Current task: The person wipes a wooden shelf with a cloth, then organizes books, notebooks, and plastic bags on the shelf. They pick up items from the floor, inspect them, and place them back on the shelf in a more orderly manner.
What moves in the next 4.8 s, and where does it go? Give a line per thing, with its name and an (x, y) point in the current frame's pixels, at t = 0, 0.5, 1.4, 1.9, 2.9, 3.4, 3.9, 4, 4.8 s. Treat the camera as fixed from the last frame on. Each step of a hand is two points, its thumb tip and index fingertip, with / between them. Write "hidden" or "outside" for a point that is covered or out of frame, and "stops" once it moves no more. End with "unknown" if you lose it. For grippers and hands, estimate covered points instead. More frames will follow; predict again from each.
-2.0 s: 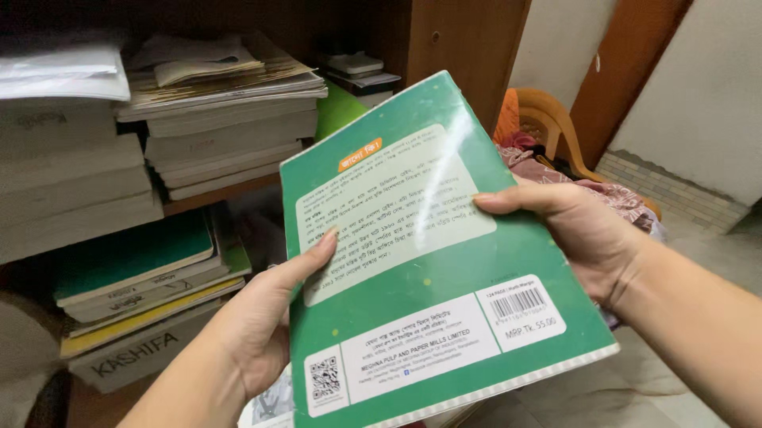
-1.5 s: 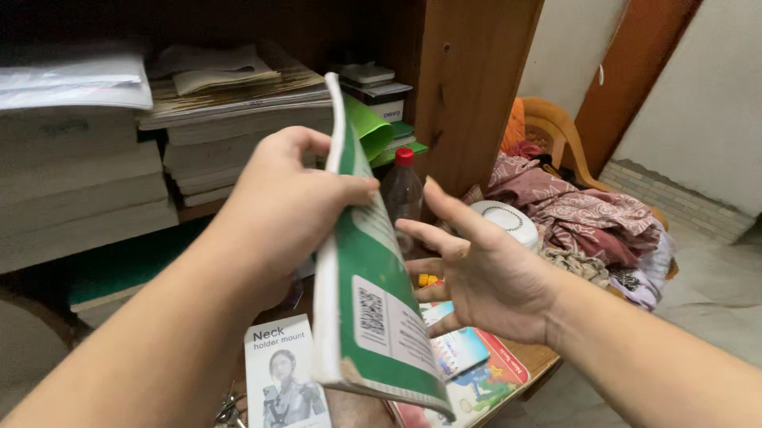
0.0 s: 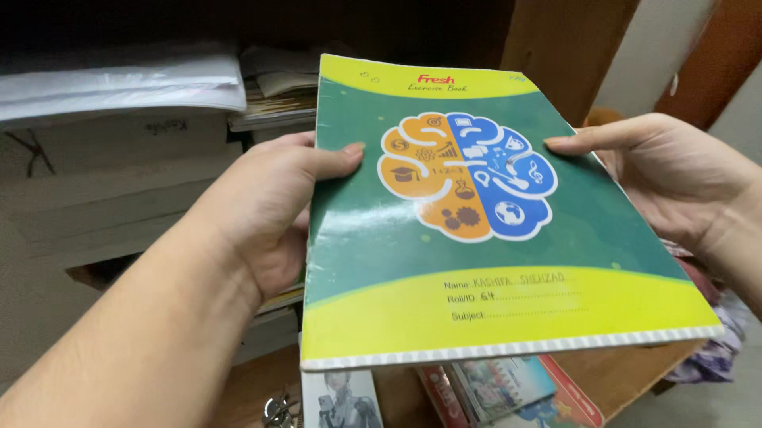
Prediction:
green and yellow exercise book: (470, 202) (401, 98) (334, 82) (322, 84) (328, 78) (322, 83) (322, 83) (322, 83) hidden
left hand: (358, 146)/(376, 146) (347, 33)/(324, 56) (308, 116)/(275, 130) (300, 125)/(258, 127) (294, 117)/(277, 107) (363, 193)/(347, 159) (365, 232)/(348, 203) (368, 268)/(351, 229) (374, 351)/(332, 307)
right hand: (562, 140)/(523, 150) (467, 79)/(444, 74) (377, 66)/(373, 66) (361, 69)/(368, 67) (388, 120)/(392, 84) (409, 129)/(408, 93) (421, 193)/(416, 158) (425, 213)/(419, 180) (446, 313)/(439, 284)

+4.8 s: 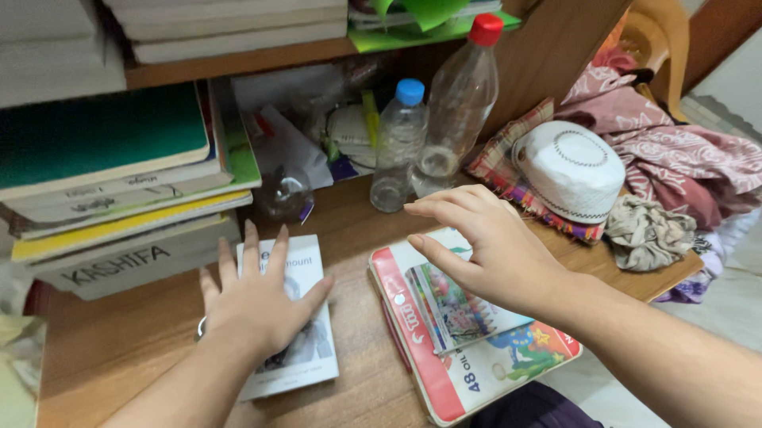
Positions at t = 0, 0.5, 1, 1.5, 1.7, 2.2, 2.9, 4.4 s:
blue and white neck holder mount box: (292, 321) (295, 319) (357, 251) (353, 273) (350, 282) (328, 312) (313, 309) (383, 305)
colour pencil box: (467, 300) (467, 300) (467, 300) (467, 300) (467, 300) (459, 298) (472, 249) (366, 181)
left hand: (326, 285)/(277, 229) (337, 285)/(299, 219) (303, 187)/(352, 196) (311, 196)/(364, 235) (333, 215)/(358, 241) (308, 250)/(337, 273) (291, 253)/(321, 275) (289, 86)/(363, 144)
right hand: (420, 250)/(414, 211) (404, 271)/(400, 236) (382, 210)/(334, 239) (353, 248)/(375, 210) (364, 249)/(374, 210) (449, 331)/(517, 277) (491, 232)/(488, 217) (407, 160)/(362, 193)

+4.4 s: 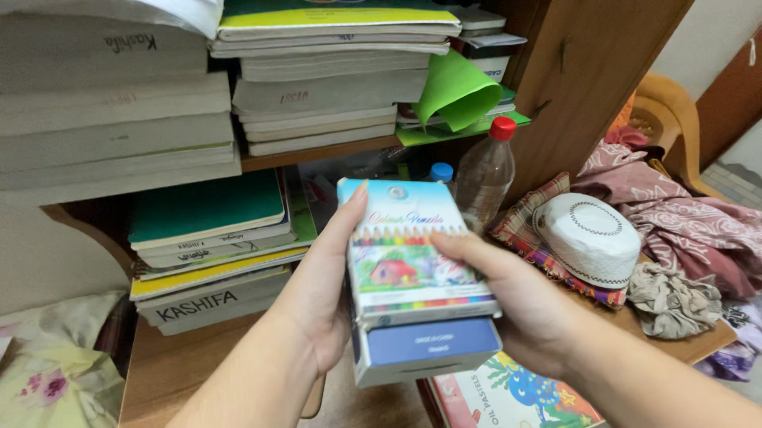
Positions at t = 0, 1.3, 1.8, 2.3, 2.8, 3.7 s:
blue and white neck holder mount box: (425, 342) (508, 7) outside outside outside outside
colour pencil box: (414, 250) outside outside outside outside outside
left hand: (360, 183)/(406, 217) outside outside outside outside outside
right hand: (441, 231)/(406, 254) outside outside outside outside outside

